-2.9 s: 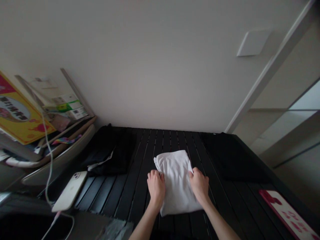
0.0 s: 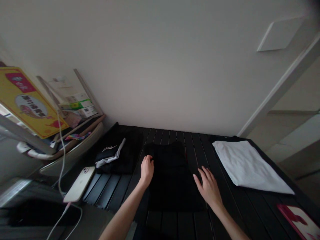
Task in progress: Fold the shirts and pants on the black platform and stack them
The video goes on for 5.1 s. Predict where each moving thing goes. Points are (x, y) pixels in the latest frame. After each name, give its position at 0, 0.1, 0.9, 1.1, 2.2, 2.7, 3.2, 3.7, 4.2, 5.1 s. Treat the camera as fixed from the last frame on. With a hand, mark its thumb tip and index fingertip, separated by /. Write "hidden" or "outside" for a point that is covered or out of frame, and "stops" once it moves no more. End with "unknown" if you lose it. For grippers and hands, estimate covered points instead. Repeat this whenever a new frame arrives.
black T-shirt with small chest logo: (173, 177) (172, 177) (183, 186) (186, 189) (200, 181) (172, 171) (183, 173) (169, 168) (164, 161) (165, 157)
left hand: (151, 161)/(152, 158) (153, 159)/(155, 157) (168, 176)/(173, 165) (167, 177)/(172, 167) (194, 199)/(191, 179) (171, 182)/(161, 170) (166, 166)/(165, 160) (150, 160)/(154, 159) (135, 147)/(137, 143) (134, 138)/(136, 133)
right hand: (195, 177)/(198, 170) (198, 177)/(199, 170) (205, 189)/(201, 177) (207, 188)/(201, 177) (196, 187)/(206, 176) (176, 157)/(172, 154) unknown

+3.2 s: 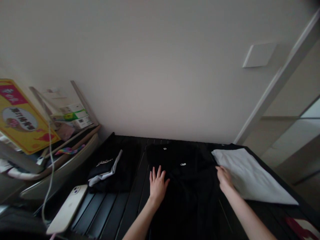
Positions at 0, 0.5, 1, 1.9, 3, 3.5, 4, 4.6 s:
black T-shirt with small chest logo: (185, 187) (170, 181) (164, 173) (165, 169) (170, 158) (172, 165) (172, 182) (177, 193)
left hand: (167, 179)/(166, 172) (150, 174)/(154, 173) (134, 159)/(136, 155) (132, 150)/(134, 144) (149, 138)/(149, 132) (160, 153)/(160, 148) (154, 169)/(154, 159) (139, 201)/(138, 191)

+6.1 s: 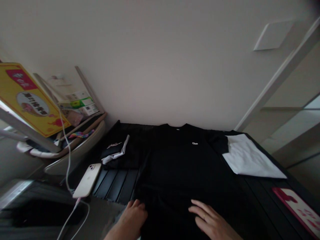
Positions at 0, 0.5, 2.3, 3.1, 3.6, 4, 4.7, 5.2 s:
black T-shirt with small chest logo: (180, 177) (177, 175) (196, 169) (194, 174) (195, 181) (196, 178) (194, 167) (192, 166)
left hand: (141, 228)/(146, 229) (147, 161)/(145, 152) (187, 134)/(183, 130) (162, 179)/(160, 177) (192, 226)/(192, 211) unknown
right hand: (205, 236)/(193, 228) (180, 182)/(180, 168) (179, 179)/(180, 165) (179, 179)/(180, 165) (184, 165)/(184, 154) (189, 170)/(185, 164) (177, 149)/(180, 142) (186, 142)/(188, 136)

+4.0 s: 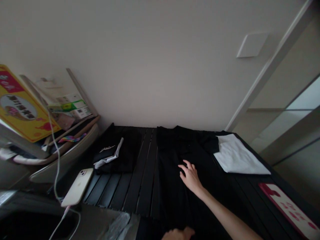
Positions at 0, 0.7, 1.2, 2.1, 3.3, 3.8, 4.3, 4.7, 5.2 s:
black T-shirt with small chest logo: (189, 179) (187, 168) (186, 167) (185, 166) (172, 173) (171, 182) (170, 186) (171, 185) (173, 192)
right hand: (182, 172)/(179, 165) (171, 151)/(174, 144) (180, 143)/(181, 138) unknown

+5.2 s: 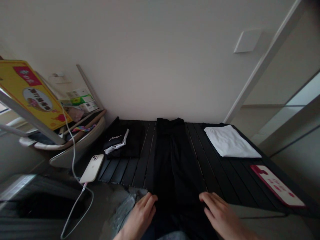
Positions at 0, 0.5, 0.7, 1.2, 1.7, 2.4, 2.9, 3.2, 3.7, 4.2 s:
black T-shirt with small chest logo: (175, 169) (176, 171) (176, 171) (175, 158) (174, 140) (174, 142) (174, 143) (174, 144) (174, 151) (181, 150)
left hand: (151, 206)/(158, 203) (147, 214)/(162, 200) (153, 215)/(167, 207) (159, 162)/(166, 159) (167, 137)/(167, 131) (167, 141)/(166, 136) (167, 142)/(166, 136) (167, 142)/(166, 136) (160, 150)/(158, 144) (172, 152)/(165, 140)
right hand: (208, 209)/(195, 200) (212, 216)/(197, 204) (213, 221)/(202, 214) (194, 159)/(193, 161) (179, 137)/(181, 130) unknown

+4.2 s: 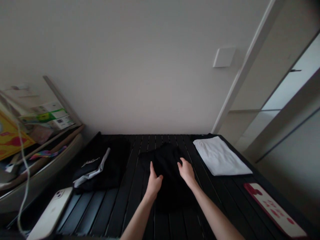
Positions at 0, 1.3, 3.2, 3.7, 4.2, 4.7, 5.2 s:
black T-shirt with small chest logo: (169, 173) (224, 160) stops
black SUNDAY FUNDAY shirt: (88, 167) (89, 168) (162, 186) (164, 172) (166, 174) (170, 176) (176, 175)
left hand: (160, 177)/(151, 162) (99, 164)/(94, 160) unknown
right hand: (180, 163)/(180, 159) (176, 173)/(179, 162) (187, 165)/(188, 164) (174, 155)/(174, 146) (131, 216)/(130, 193) (148, 209)/(152, 189) (173, 198)/(176, 183)

